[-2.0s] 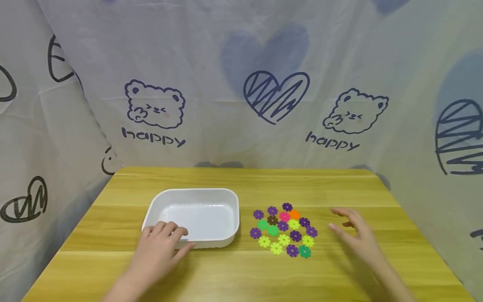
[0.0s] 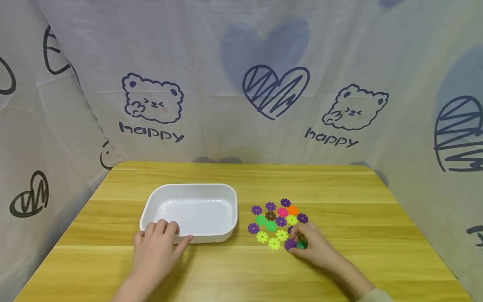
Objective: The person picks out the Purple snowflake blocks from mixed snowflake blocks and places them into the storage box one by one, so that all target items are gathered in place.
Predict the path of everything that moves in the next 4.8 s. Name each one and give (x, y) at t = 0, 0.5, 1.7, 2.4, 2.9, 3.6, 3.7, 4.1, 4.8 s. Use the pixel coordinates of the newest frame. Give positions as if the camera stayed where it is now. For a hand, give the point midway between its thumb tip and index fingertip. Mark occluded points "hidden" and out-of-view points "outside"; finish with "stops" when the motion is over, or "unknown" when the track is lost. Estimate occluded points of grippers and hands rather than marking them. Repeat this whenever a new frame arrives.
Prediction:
purple snowflake block: (291, 244) (284, 234) (205, 193) (174, 203) (164, 209) stops
right hand: (286, 241) (281, 230) (206, 191) (177, 201) (173, 202) (194, 194) (202, 193) (236, 187) (251, 212)

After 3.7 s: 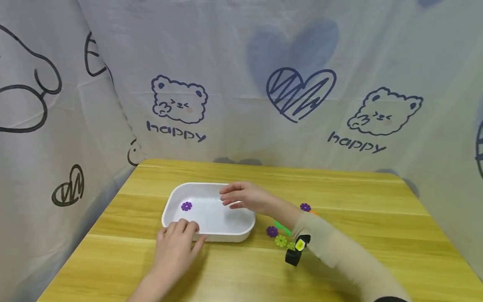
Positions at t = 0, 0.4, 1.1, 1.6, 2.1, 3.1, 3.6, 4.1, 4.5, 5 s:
purple snowflake block: (272, 232) (272, 232) (272, 232) (272, 232) (274, 233) (264, 202) (241, 195) (215, 198) (207, 203) (203, 212)
right hand: (223, 192) (256, 189) (270, 214) (265, 227) (268, 227) (260, 193) (237, 186) (218, 192) (210, 196) (206, 197)

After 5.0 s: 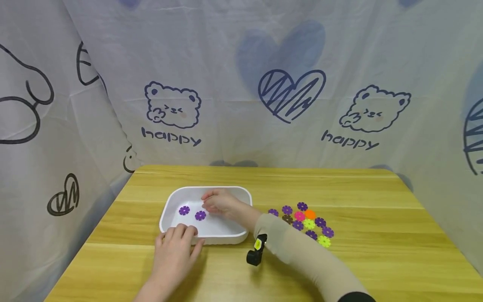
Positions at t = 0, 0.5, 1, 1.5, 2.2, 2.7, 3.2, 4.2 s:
purple snowflake block: (273, 213) (273, 213) (273, 213) (273, 213) (273, 213) (274, 212) (273, 210) (234, 190)
right hand: (203, 200) (211, 195) (249, 181) (273, 188) (266, 208) (266, 208) (266, 203) (233, 185)

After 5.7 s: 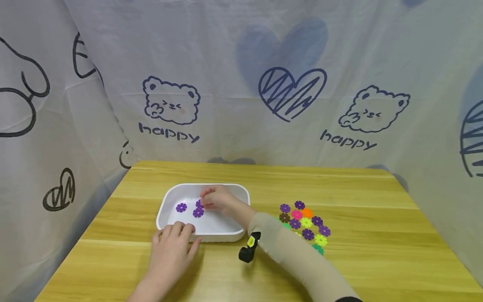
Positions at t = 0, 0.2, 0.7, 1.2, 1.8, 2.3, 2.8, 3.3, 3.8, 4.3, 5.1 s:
purple snowflake block: (285, 208) (285, 208) (285, 208) (285, 208) (285, 208) (285, 208) (286, 207) (289, 206) (274, 195) (243, 187) (213, 199)
right hand: (201, 197) (202, 194) (218, 184) (250, 182) (277, 189) (284, 200) (280, 203) (280, 204) (267, 192) (241, 183) (214, 194)

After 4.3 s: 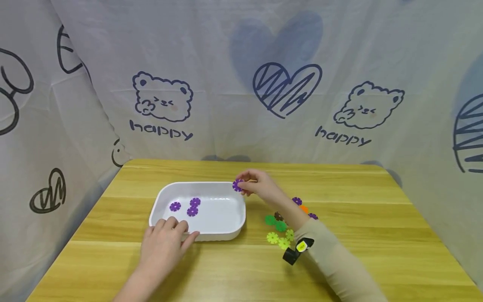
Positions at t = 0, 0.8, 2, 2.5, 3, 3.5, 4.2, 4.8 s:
purple snowflake block: (238, 185) (207, 198) (206, 203) stops
right hand: (236, 181) (208, 193) (225, 189) (255, 191) (283, 206) (284, 216) (284, 218) (280, 208)

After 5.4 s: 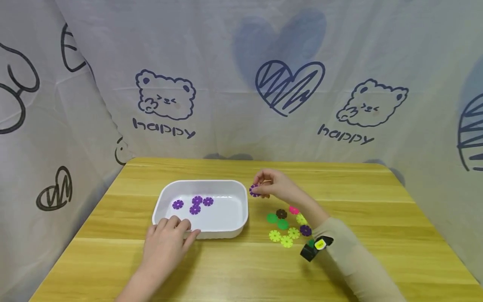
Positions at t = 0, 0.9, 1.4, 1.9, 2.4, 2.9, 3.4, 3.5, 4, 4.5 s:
purple snowflake block: (255, 190) (195, 197) (185, 208) stops
right hand: (251, 186) (199, 192) (189, 202) (191, 199) (208, 189) (244, 184) (278, 179) (283, 178) (293, 189) (293, 193)

